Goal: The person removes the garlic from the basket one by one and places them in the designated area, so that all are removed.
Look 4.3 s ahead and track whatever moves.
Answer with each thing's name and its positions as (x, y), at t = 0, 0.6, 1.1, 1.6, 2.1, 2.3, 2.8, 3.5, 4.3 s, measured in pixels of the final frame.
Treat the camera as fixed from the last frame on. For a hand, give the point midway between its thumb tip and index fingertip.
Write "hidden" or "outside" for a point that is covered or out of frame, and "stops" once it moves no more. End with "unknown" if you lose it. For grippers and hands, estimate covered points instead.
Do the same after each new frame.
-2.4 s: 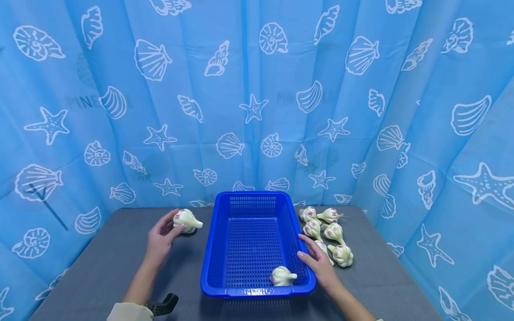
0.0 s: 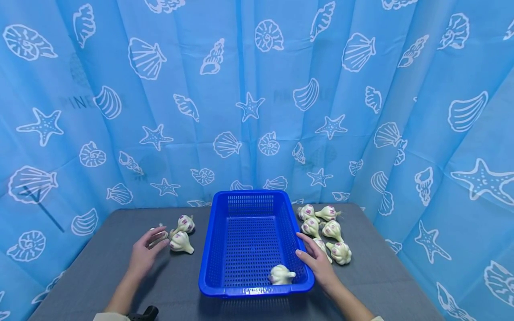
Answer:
left hand: (172, 233) (193, 214) (220, 204) (257, 213) (280, 226) (284, 233) (291, 250) (291, 264) (283, 275)

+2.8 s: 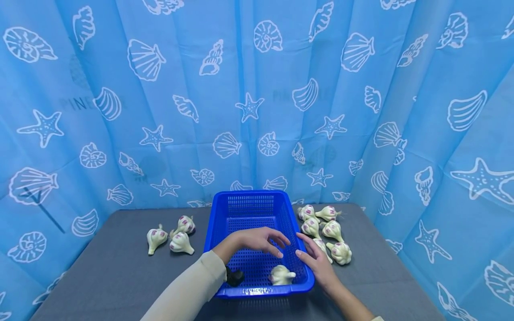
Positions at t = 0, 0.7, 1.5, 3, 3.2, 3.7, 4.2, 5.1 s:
white garlic bulb with purple streaks: (280, 276) (280, 276) (276, 277) (271, 258) (269, 251) (253, 227) (228, 210) (160, 221)
left hand: (291, 250) (291, 265) (283, 275) (279, 259) (278, 251) (263, 225) (236, 205) (164, 218)

